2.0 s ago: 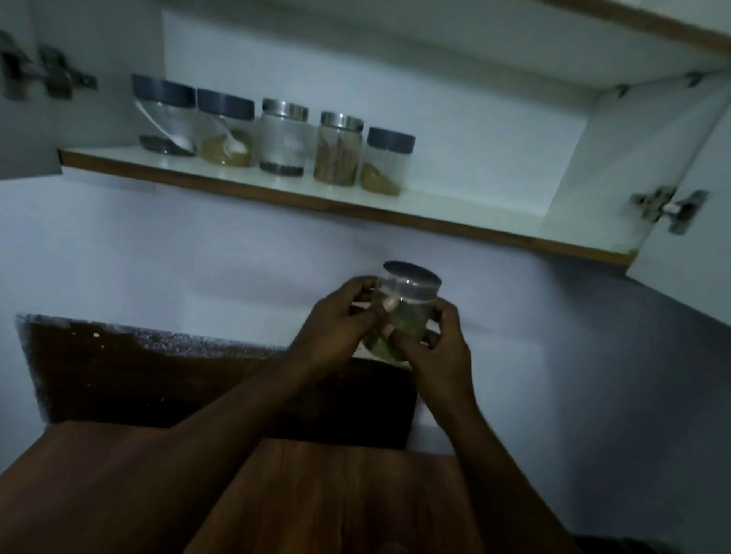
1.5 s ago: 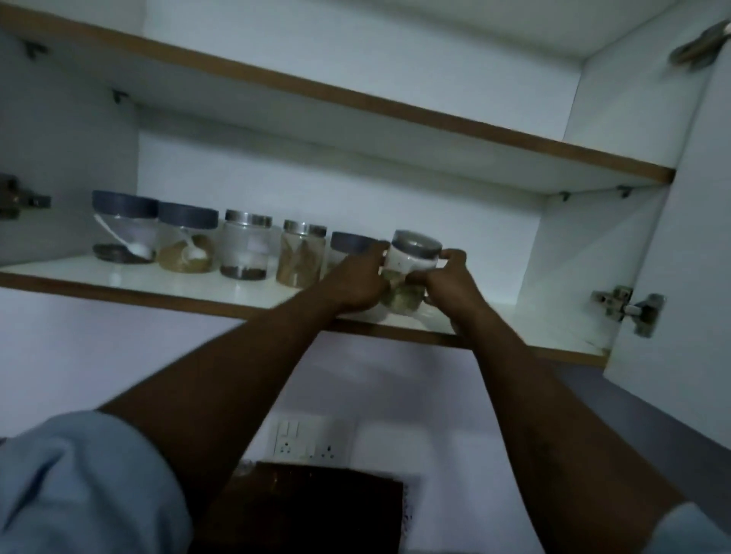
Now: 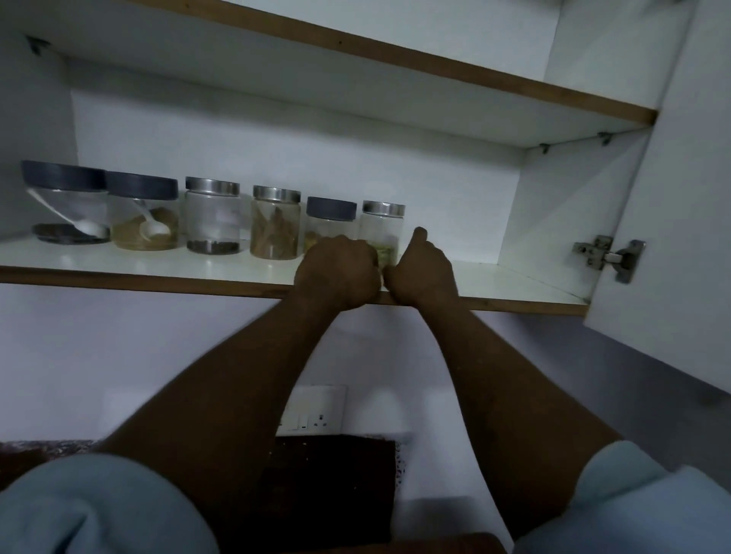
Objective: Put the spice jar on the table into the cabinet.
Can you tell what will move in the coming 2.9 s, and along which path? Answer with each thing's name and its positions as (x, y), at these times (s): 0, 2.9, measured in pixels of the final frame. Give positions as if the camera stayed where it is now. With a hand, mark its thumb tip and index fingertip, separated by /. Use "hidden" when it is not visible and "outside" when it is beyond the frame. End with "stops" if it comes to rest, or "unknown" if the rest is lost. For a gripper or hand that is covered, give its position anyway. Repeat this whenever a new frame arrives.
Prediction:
left hand: (372, 267)/(369, 267) (438, 246)/(411, 256)
right hand: (388, 269)/(413, 242) (423, 259)/(457, 249)

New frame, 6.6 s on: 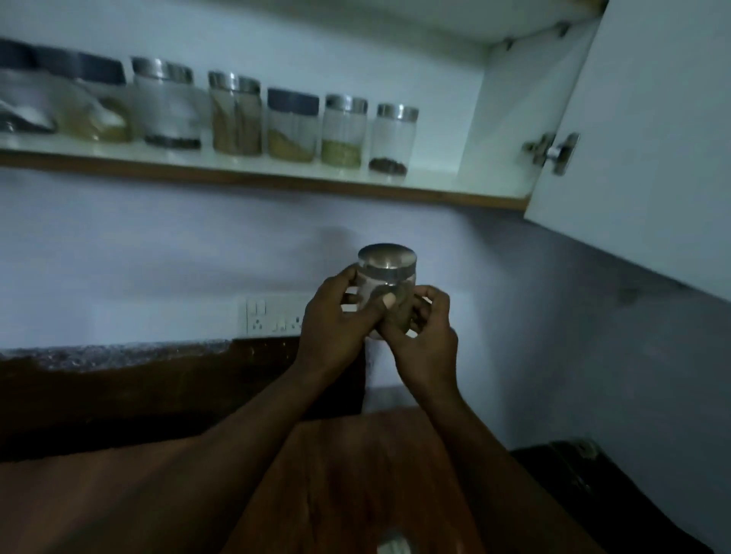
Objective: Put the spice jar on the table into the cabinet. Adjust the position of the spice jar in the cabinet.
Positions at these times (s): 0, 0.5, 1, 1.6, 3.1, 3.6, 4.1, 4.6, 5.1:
steel-lidded jar of cinnamon sticks: (386, 290) (451, 117) (438, 145) (438, 145) hidden hidden hidden (437, 140) (437, 140)
steel-lidded jar of orange powder: (394, 545) hidden hidden hidden hidden hidden (414, 432) (489, 169) (493, 137)
left hand: (384, 299)/(368, 269) (431, 133)/(430, 100) (422, 180)/(425, 172) (425, 192)/(414, 193) unknown
right hand: (375, 317)/(410, 291) (447, 130)/(476, 100) (432, 165)/(453, 154) (436, 159)/(452, 161) unknown

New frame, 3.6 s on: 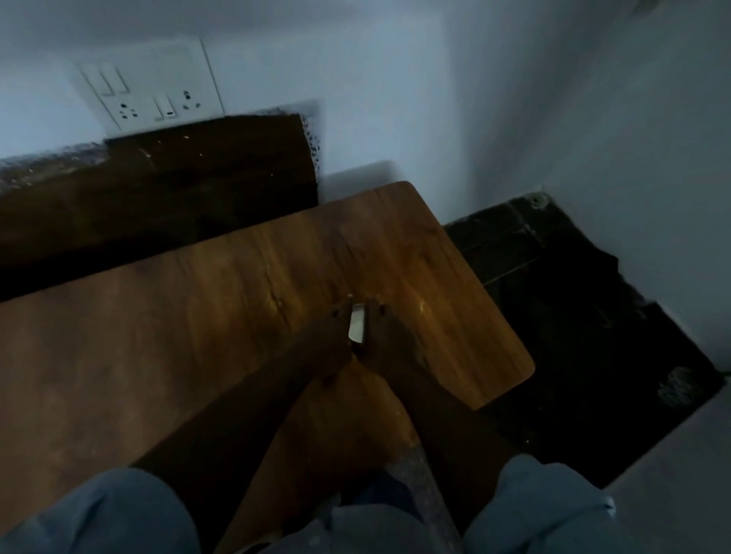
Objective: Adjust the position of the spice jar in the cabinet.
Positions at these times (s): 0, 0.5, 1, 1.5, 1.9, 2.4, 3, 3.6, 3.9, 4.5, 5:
steel-lidded jar of orange powder: hidden (361, 222) hidden outside outside outside outside outside outside outside outside

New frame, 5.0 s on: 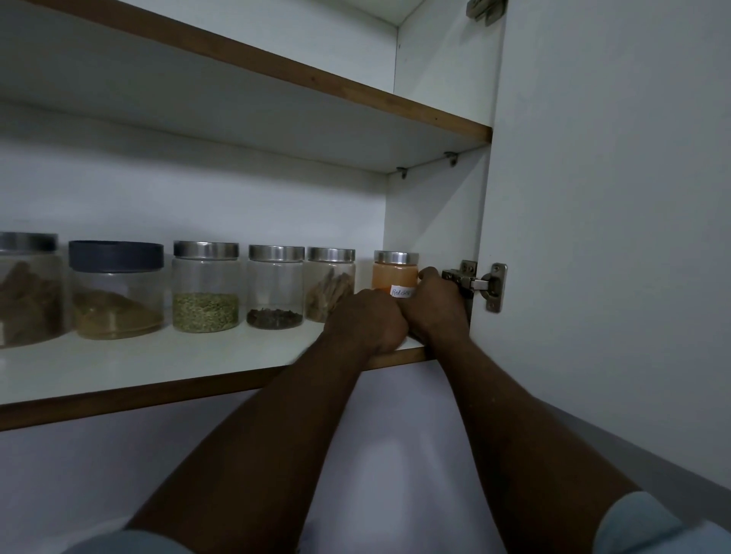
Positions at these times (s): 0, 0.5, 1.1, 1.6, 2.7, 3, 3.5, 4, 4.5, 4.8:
steel-lidded jar of cinnamon sticks: (330, 284) (330, 284) (330, 284) (330, 284) (338, 282) (334, 281) (330, 284) (343, 285) (349, 284) (349, 284)
left hand: (401, 319)/(391, 314) (398, 320)/(389, 314) (399, 318)/(383, 304) (396, 319)/(383, 308) (329, 303)/(323, 312) (325, 304)/(312, 307) (343, 298)/(326, 305) (344, 311)/(333, 308) (352, 314)/(342, 308) (351, 322)/(337, 301)
right hand: (383, 294)/(416, 279) (381, 293)/(416, 282) (379, 292)/(417, 280) (379, 292)/(418, 279) (356, 319)/(372, 303) (327, 306)/(349, 286) (341, 303)/(357, 276) (340, 298)/(369, 277) (345, 300)/(369, 286) (348, 303)/(366, 292)

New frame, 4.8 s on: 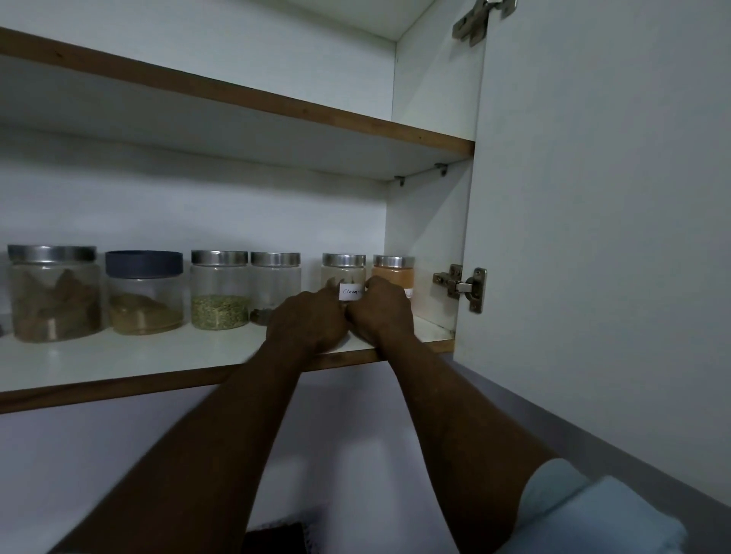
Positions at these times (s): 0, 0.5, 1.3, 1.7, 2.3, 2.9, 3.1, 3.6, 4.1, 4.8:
steel-lidded jar of dark cloves: (275, 286) (275, 286) (275, 286) (275, 286) (276, 283) (280, 285) (285, 286) (287, 288) stops
left hand: (347, 321)/(335, 302) (357, 314)/(327, 292) (358, 314)/(331, 294) (361, 315)/(329, 292) (292, 316)/(273, 321) (267, 320)/(256, 318) (278, 319)/(257, 316) (281, 313)/(254, 302) (299, 318)/(260, 304) (294, 320)/(262, 290)
right hand: (345, 304)/(362, 294) (340, 298)/(361, 293) (340, 299)/(364, 286) (339, 299)/(364, 285) (345, 287)/(357, 285) (276, 320)/(311, 268) (282, 305)/(315, 268) (272, 309)/(303, 269) (273, 308)/(312, 277) (291, 310)/(320, 275)

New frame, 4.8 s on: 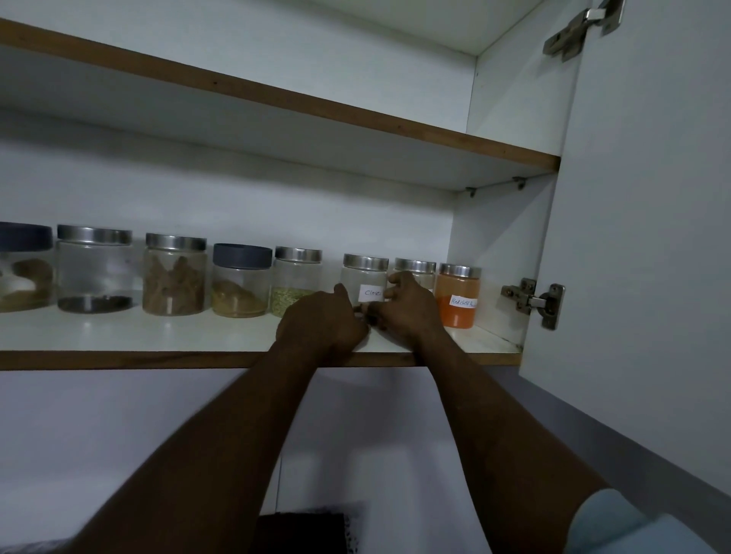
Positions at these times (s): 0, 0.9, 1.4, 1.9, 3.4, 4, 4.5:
left hand: (366, 318)/(337, 288) (374, 326)/(341, 308) (375, 318)/(340, 288) (374, 315)/(340, 286) (453, 331)/(444, 333) stops
right hand: (363, 309)/(389, 278) (366, 304)/(391, 285) (367, 306)/(386, 288) (360, 306)/(382, 287) (447, 315)/(487, 262) (445, 314)/(477, 258) (443, 308)/(472, 258)

